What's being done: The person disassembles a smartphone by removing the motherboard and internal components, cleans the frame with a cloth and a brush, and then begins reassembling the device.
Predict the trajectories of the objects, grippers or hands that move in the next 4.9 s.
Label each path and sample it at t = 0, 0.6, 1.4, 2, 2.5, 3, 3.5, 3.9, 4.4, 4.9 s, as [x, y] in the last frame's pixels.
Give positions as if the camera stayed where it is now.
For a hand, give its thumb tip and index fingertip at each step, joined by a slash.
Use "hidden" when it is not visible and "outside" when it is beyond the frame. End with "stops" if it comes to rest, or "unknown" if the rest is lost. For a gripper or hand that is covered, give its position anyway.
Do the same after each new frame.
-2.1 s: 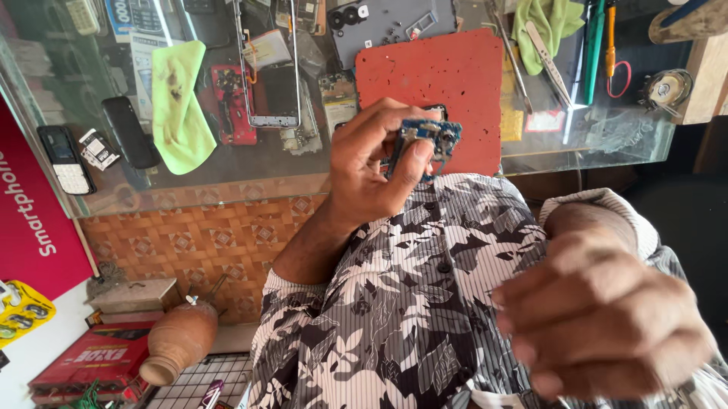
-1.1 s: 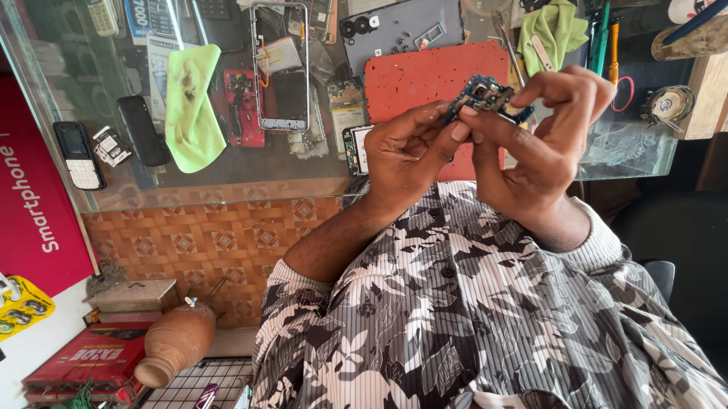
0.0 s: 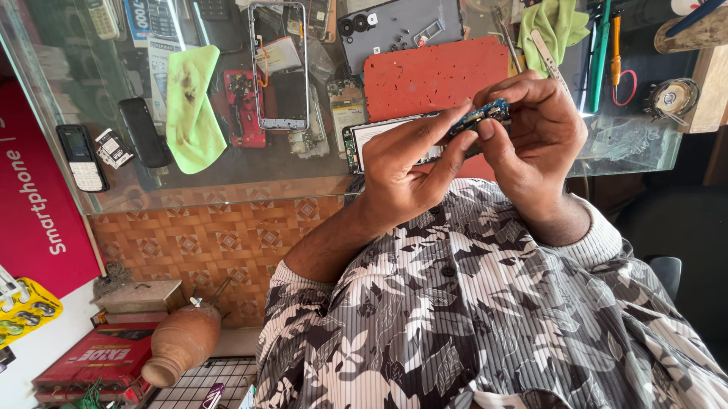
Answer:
blue phone motherboard: [478, 117] [485, 121] [452, 79] [455, 73] [459, 66] stops
green cleaning cloth: [553, 30] [553, 30] [553, 30] [557, 33] [538, 98] [540, 121] [553, 136] [537, 136] [512, 130] [521, 113]
left hand: [466, 137]/[465, 102] [470, 142]/[472, 110] [452, 84]/[439, 50] [527, 103]/[519, 33] [524, 106]/[524, 102] [520, 128]/[516, 91] [526, 119]/[520, 112] [509, 110]/[512, 121] [481, 115]/[484, 121] [474, 103]/[481, 103]
right hand: [486, 121]/[505, 100] [488, 124]/[504, 108] [542, 66]/[542, 59] [602, 33]/[597, 39] [583, 80]/[593, 56] [544, 107]/[550, 98] [539, 112]/[545, 103] [538, 122]/[529, 112] [490, 124]/[502, 108] [487, 111]/[495, 107]

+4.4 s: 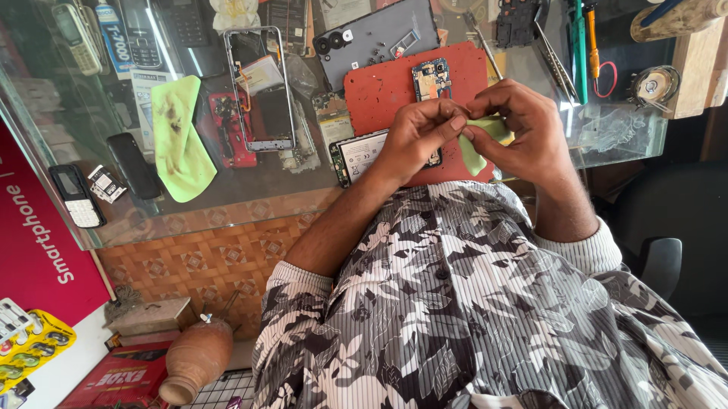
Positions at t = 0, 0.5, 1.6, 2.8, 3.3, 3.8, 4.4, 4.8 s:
blue phone motherboard: [432, 81] [432, 81] [432, 81] [420, 89] [425, 88] [434, 96] [450, 83] [451, 130]
green cleaning cloth: [483, 139] [490, 124] [482, 117] [446, 86] [464, 86] [496, 102] [521, 102] [502, 146]
left hand: [460, 121]/[464, 127] [452, 110]/[459, 109] [431, 105]/[419, 89] [431, 105]/[418, 72] [437, 104]/[418, 67] [448, 125]/[443, 78] [444, 107]/[450, 74] [416, 122]/[442, 112]
right hand: [469, 130]/[479, 113] [465, 116]/[472, 113] [457, 92]/[468, 89] [432, 76]/[437, 71] [447, 67]/[450, 62] [482, 78]/[489, 78] [500, 83]/[507, 83] [471, 119]/[486, 115]

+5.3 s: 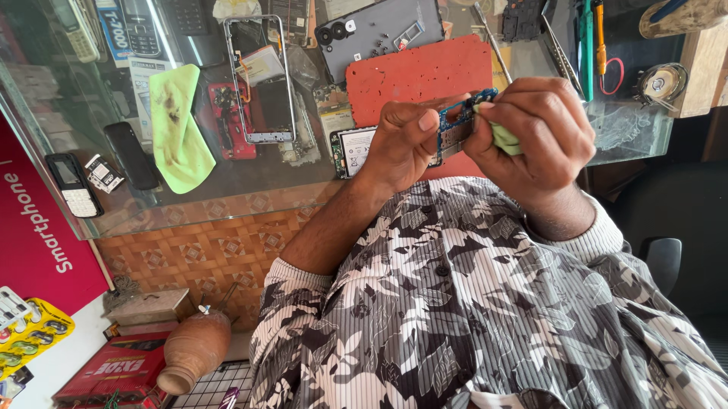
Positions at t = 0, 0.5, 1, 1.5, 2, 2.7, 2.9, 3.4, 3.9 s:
blue phone motherboard: [461, 123] [461, 122] [448, 107] [411, 96] stops
green cleaning cloth: [504, 136] [507, 130] [514, 119] [481, 136] [457, 148] [446, 151] [442, 152] stops
left hand: [426, 116]/[442, 116] [431, 115]/[444, 117] [418, 118]/[435, 99] [397, 104]/[405, 83] stops
right hand: [473, 105]/[489, 105] [475, 104]/[493, 102] [484, 98]/[491, 94] [442, 146]/[446, 140] [445, 150]/[446, 139] [430, 144]/[435, 138] [430, 145]/[433, 139] stops

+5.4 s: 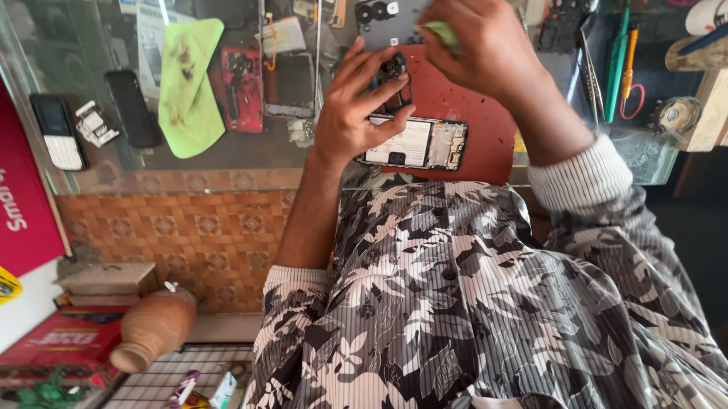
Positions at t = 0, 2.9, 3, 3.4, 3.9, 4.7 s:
blue phone motherboard: [394, 83] [396, 80] [392, 83] [414, 104] [448, 134] [485, 108]
green cleaning cloth: [441, 34] hidden [528, 22] [599, 23] [633, 58] [633, 58]
left hand: [411, 112]/[406, 82] [409, 116]/[407, 83] [396, 118]/[395, 84] [414, 325]/[458, 293] [394, 123]/[445, 113] [488, 140]/[476, 99]

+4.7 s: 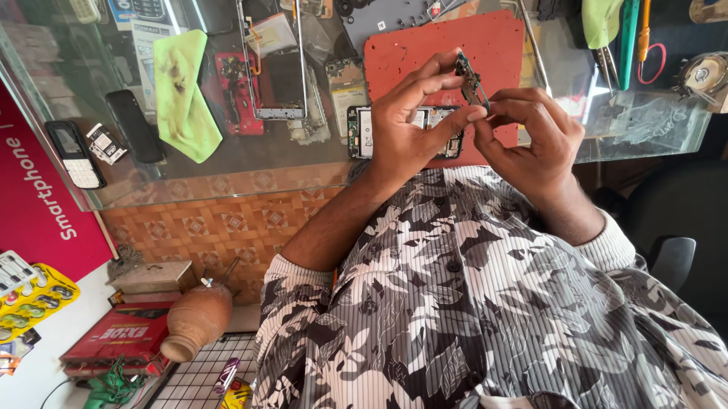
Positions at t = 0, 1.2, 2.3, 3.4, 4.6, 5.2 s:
blue phone motherboard: [472, 83] [574, 52] [601, 90] [637, 74] [512, 117] [520, 124]
opened smartphone body with battery: [406, 133] [493, 148] [488, 160] [492, 163] [494, 156] [501, 161]
left hand: [478, 118]/[461, 75] [481, 160]/[471, 106] [476, 139]/[478, 118] [476, 159]/[478, 129] [490, 153]/[483, 93] [488, 148]/[494, 97]
right hand: [481, 116]/[499, 107] [601, 66]/[615, 71] [635, 117]/[670, 102] [654, 107]/[690, 85] [548, 120]/[562, 106] [555, 116]/[573, 107]

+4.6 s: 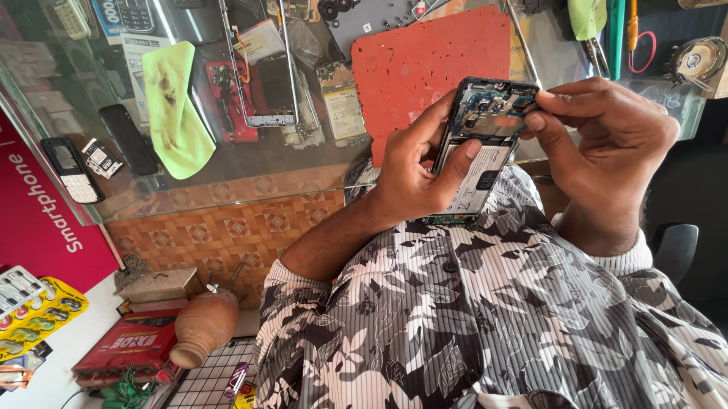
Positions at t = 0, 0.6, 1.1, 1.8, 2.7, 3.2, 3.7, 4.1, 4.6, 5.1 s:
blue phone motherboard: [496, 111] [503, 118] [501, 121] [507, 136] [505, 135] [513, 136] [502, 127] [492, 124] [500, 135] [488, 125]
opened smartphone body with battery: [480, 151] [486, 156] [488, 158] [493, 167] [491, 162] [496, 162] [488, 156] [482, 152] [487, 157] [479, 150]
left hand: [476, 148]/[465, 88] [473, 144]/[475, 92] [474, 148]/[479, 99] [475, 156]/[483, 137] [473, 162]/[484, 123] [473, 165]/[487, 119] [470, 155]/[480, 126] [472, 151]/[467, 144] [478, 159]/[480, 134] [469, 149]/[469, 138]
right hand: [532, 112]/[545, 97] [536, 107]/[554, 98] [536, 107]/[561, 100] [530, 145]/[533, 125] [508, 159]/[522, 131] [497, 160]/[519, 125] [513, 161]/[524, 107] [510, 146]/[521, 137] [514, 149]/[522, 133] [511, 148]/[512, 122]

